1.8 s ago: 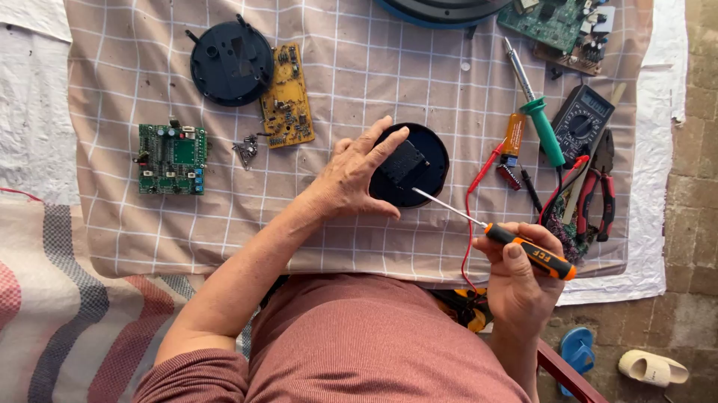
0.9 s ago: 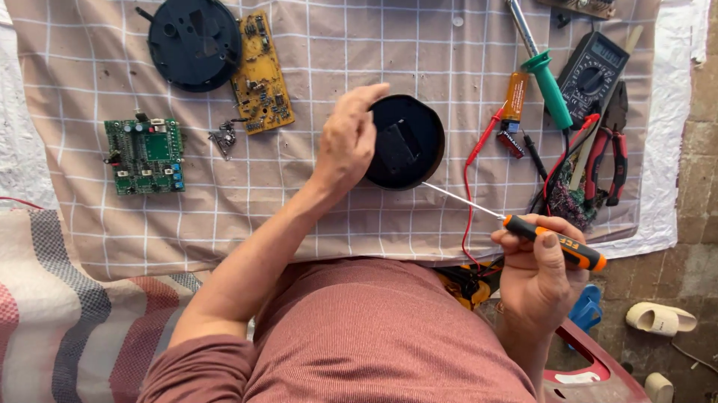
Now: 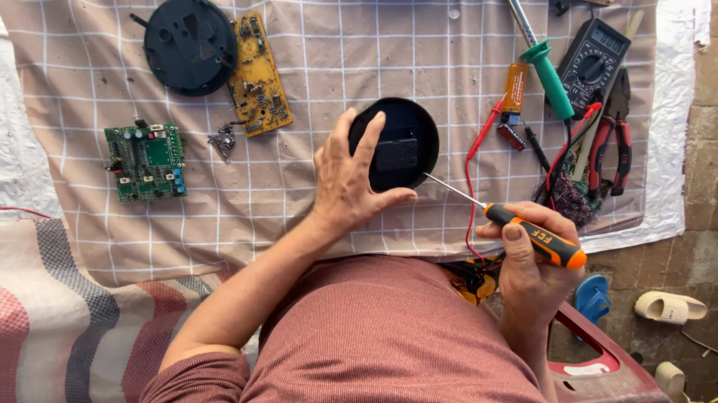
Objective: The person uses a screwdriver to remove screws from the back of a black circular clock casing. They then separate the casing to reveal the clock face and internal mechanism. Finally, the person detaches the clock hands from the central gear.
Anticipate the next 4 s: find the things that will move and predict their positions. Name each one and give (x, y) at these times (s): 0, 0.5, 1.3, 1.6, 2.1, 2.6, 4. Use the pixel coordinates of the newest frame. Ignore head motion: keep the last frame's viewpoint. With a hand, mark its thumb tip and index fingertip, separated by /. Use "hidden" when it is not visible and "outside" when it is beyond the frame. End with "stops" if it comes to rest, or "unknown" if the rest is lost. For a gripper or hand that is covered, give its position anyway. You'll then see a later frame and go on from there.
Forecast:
black round clock casing: (394, 144) (400, 158) (402, 157) (402, 160) stops
orange and black screwdriver: (500, 215) (491, 215) (489, 215) (485, 222) (518, 228) (529, 231) (508, 229)
left hand: (415, 197)/(379, 117) (418, 196)/(389, 136) (417, 184)/(393, 138) (417, 185)/(394, 139) (414, 190)/(396, 141) (410, 189)/(396, 139) (406, 192)/(389, 143)
right hand: (511, 225)/(522, 212) (491, 224)/(507, 215) (496, 232)/(507, 222) (488, 238)/(502, 228) (528, 247)/(539, 236) (538, 242)/(552, 232) (520, 238)/(527, 234)

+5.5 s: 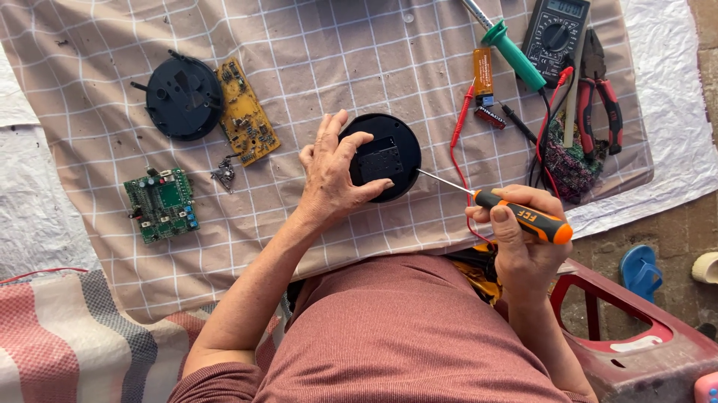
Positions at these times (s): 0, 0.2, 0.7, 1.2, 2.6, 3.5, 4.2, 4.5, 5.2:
orange and black screwdriver: (488, 199) (476, 198) (488, 199) (487, 186) (496, 180) (507, 196) (504, 198) stops
left hand: (389, 185)/(370, 138) (390, 185)/(369, 139) (387, 183)/(366, 138) (387, 182)/(366, 136) (386, 178)/(362, 132) (371, 184)/(374, 129) (366, 184)/(380, 132) (367, 186)/(383, 116) (396, 180)/(358, 135)
right hand: (496, 208)/(506, 202) (479, 205)/(492, 198) (499, 206)/(506, 198) (511, 184)/(508, 178) (532, 175)/(517, 174) (543, 192)/(529, 190) (540, 192)/(526, 191) (536, 192)/(523, 192) (533, 190)/(520, 189)

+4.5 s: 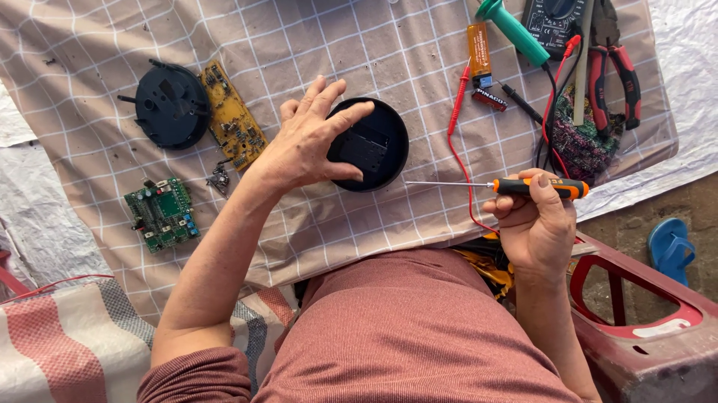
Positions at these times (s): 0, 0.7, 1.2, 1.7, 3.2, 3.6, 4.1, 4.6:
left hand: (359, 183)/(369, 109) (389, 174)/(345, 131) (379, 166)/(340, 125) (375, 169)/(354, 119) (372, 166)/(355, 112) (371, 166)/(360, 113) (374, 168)/(362, 101) (381, 169)/(362, 115)

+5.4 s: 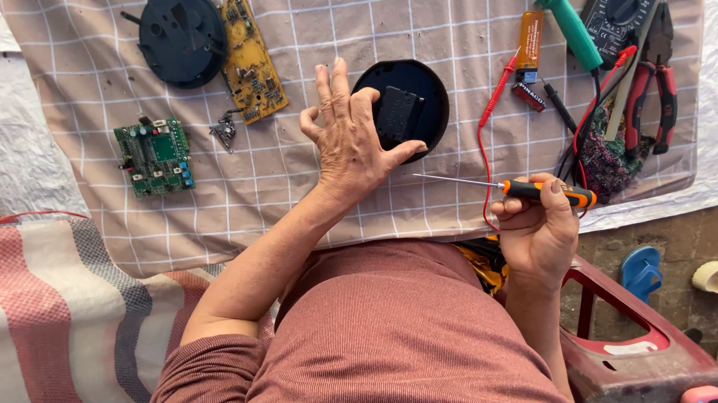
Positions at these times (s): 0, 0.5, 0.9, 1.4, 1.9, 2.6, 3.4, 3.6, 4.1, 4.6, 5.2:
orange and black screwdriver: (512, 188) (556, 176) (516, 137) (529, 111) (541, 147) (563, 187) (555, 190) (554, 189) (548, 189) (547, 184) (522, 155)
left hand: (422, 145)/(373, 95) (410, 135)/(376, 88) (411, 137)/(372, 88) (406, 132)/(369, 90) (389, 141)/(377, 78) (387, 142)/(388, 83) (385, 139)/(399, 78) (382, 140)/(397, 79) (383, 150)/(399, 77) (373, 140)/(389, 82) (373, 143)/(389, 83)
right hand: (549, 185)/(535, 180) (593, 186)/(588, 177) (530, 145)/(541, 137) (561, 98)/(560, 102) (578, 145)/(572, 141) (603, 187)/(592, 187) (594, 188)/(583, 189) (592, 188)/(579, 187) (586, 187)/(575, 186) (587, 186)/(579, 182) (546, 159)/(551, 152)

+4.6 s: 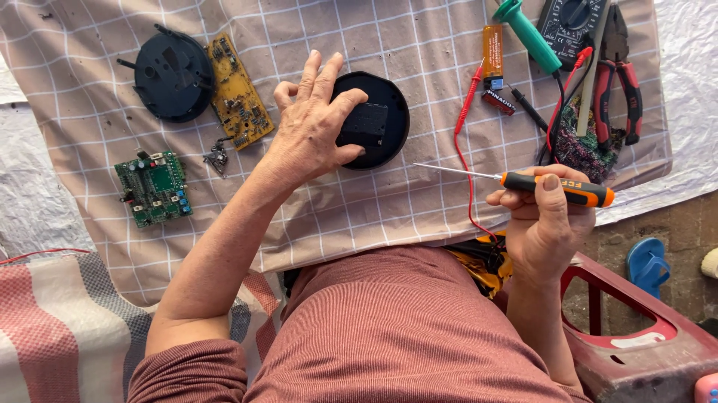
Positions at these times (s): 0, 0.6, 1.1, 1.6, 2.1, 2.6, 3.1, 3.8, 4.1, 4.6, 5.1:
orange and black screwdriver: (514, 180) (482, 155) (471, 115) (497, 112) (513, 155) (508, 162) (505, 164) (495, 170) (482, 162) stops
left hand: (354, 154)/(361, 100) (355, 157)/(362, 101) (355, 154)/(361, 100) (343, 151)/(364, 96) (338, 151)/(373, 102) (336, 152)/(373, 105) (339, 152)/(372, 81) (374, 146)/(339, 102) (369, 141)/(334, 91) (365, 150)/(346, 90) (370, 142)/(349, 84)
right hand: (548, 178)/(543, 175) (503, 156)/(509, 149) (491, 105)/(495, 107) (532, 97)/(525, 102) (545, 149)/(540, 151) (538, 154)/(535, 156) (536, 157)/(530, 160) (527, 163)/(520, 164) (509, 162)/(510, 157) stops

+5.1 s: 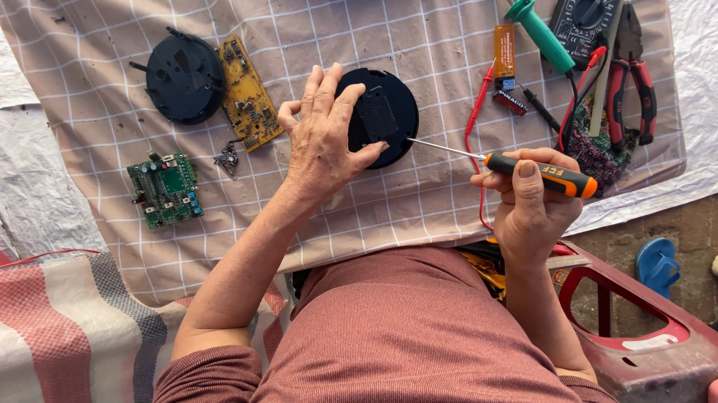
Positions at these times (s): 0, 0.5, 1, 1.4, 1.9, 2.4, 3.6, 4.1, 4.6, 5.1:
black round clock casing: (374, 119) (373, 119) (373, 119) (372, 118) (372, 119) (372, 120) (374, 119) (378, 118) (378, 118) (370, 135)
orange and black screwdriver: (499, 162) (498, 161) (498, 162) (498, 161) (482, 167) (480, 169) (488, 170) (488, 171) (492, 173) (497, 196)
left hand: (381, 145)/(361, 87) (381, 151)/(364, 93) (378, 151)/(363, 93) (378, 150)/(362, 89) (368, 152)/(371, 86) (364, 155)/(376, 93) (361, 155)/(374, 92) (368, 154)/(382, 93) (385, 153)/(326, 89) (350, 131)/(349, 83)
right hand: (527, 164)/(528, 158) (524, 162)/(527, 158) (523, 163)/(525, 159) (523, 161)/(526, 157) (505, 165)/(507, 160) (502, 166)/(502, 161) (510, 168)/(511, 165) (513, 169)/(512, 164) (521, 168)/(520, 165) (532, 193)/(527, 188)

